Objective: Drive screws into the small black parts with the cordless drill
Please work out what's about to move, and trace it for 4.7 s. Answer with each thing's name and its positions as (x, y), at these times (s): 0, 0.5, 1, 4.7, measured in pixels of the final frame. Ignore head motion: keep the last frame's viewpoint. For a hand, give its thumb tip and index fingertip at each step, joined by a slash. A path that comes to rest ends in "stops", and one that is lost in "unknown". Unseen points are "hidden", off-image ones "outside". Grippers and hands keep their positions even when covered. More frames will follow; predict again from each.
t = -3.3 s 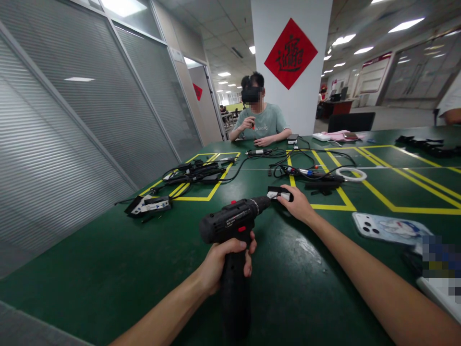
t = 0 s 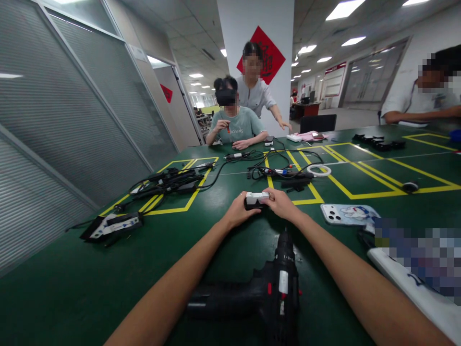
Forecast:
small black plastic bracket: (256, 204) (162, 215) (91, 279) hidden
small white plastic insert: (257, 198) (273, 193) (274, 194) (69, 284)
left hand: (255, 207)/(254, 196) (166, 221)/(161, 209) (107, 276)/(64, 257) (175, 241)/(166, 220)
right hand: (263, 198)/(261, 195) (277, 193)/(276, 191) (276, 193)/(275, 191) (265, 201)/(255, 191)

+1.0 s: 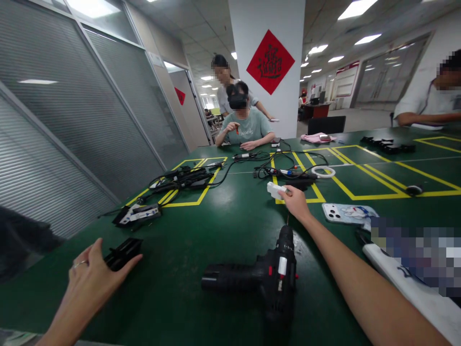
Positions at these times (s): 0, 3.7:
small white plastic insert: (277, 191) (115, 251)
left hand: (137, 252)/(106, 234) (191, 227)/(183, 210)
right hand: (279, 191)/(278, 189) (269, 197)/(260, 188)

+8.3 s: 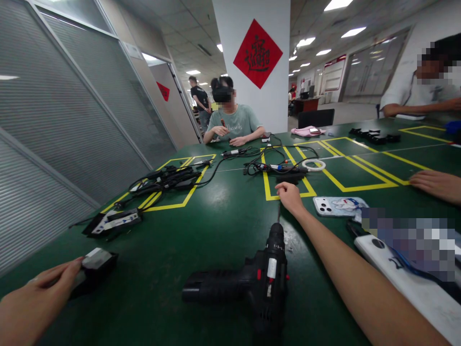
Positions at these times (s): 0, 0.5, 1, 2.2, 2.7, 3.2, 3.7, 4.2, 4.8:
black cordless drill: (251, 283) (251, 283) (251, 283) (251, 283) (255, 283) (246, 279) (207, 230) (211, 246) (219, 244)
small black plastic bracket: hidden hidden (127, 257) (259, 197) (261, 195) (261, 196) (261, 194) (260, 189) (259, 189)
small white plastic insert: hidden hidden (136, 250) (258, 199) (260, 198) (261, 197) (260, 197) (260, 192) (259, 192)
right hand: (283, 189)/(276, 189) (283, 190)/(276, 189) (281, 190)/(275, 190) (260, 202)/(258, 186) (261, 202)/(260, 185) (277, 182)/(274, 182) (259, 197)/(259, 187) (260, 192)/(259, 182) (260, 192)/(259, 184)

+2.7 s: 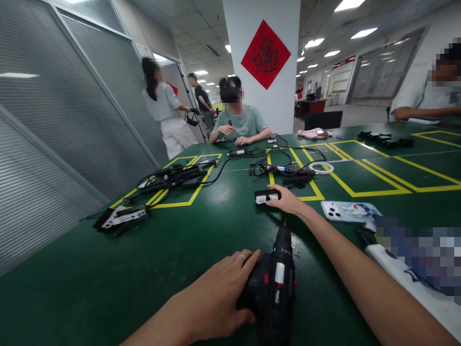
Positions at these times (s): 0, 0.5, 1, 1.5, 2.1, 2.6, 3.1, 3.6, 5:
black cordless drill: (261, 286) (251, 281) (213, 229) (217, 246) (225, 244) stops
left hand: (247, 322)/(263, 255) (244, 295)/(254, 255) (221, 229)/(231, 213) (227, 249)/(238, 233) (234, 247)/(243, 236) (235, 246)/(244, 236) stops
right hand: (267, 203)/(267, 186) (284, 184)/(281, 184) (266, 199)/(266, 188) (266, 193)/(266, 183) stops

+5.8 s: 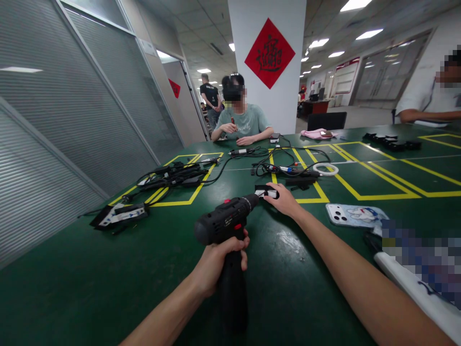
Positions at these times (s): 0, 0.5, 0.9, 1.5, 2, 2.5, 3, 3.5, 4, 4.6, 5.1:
black cordless drill: (230, 240) (233, 240) (235, 238) (238, 234) stops
left hand: (245, 241)/(249, 235) (249, 241)/(251, 235) (250, 239)/(253, 232) (251, 236)/(254, 228) (250, 235)/(256, 223) (252, 235)/(255, 227) stops

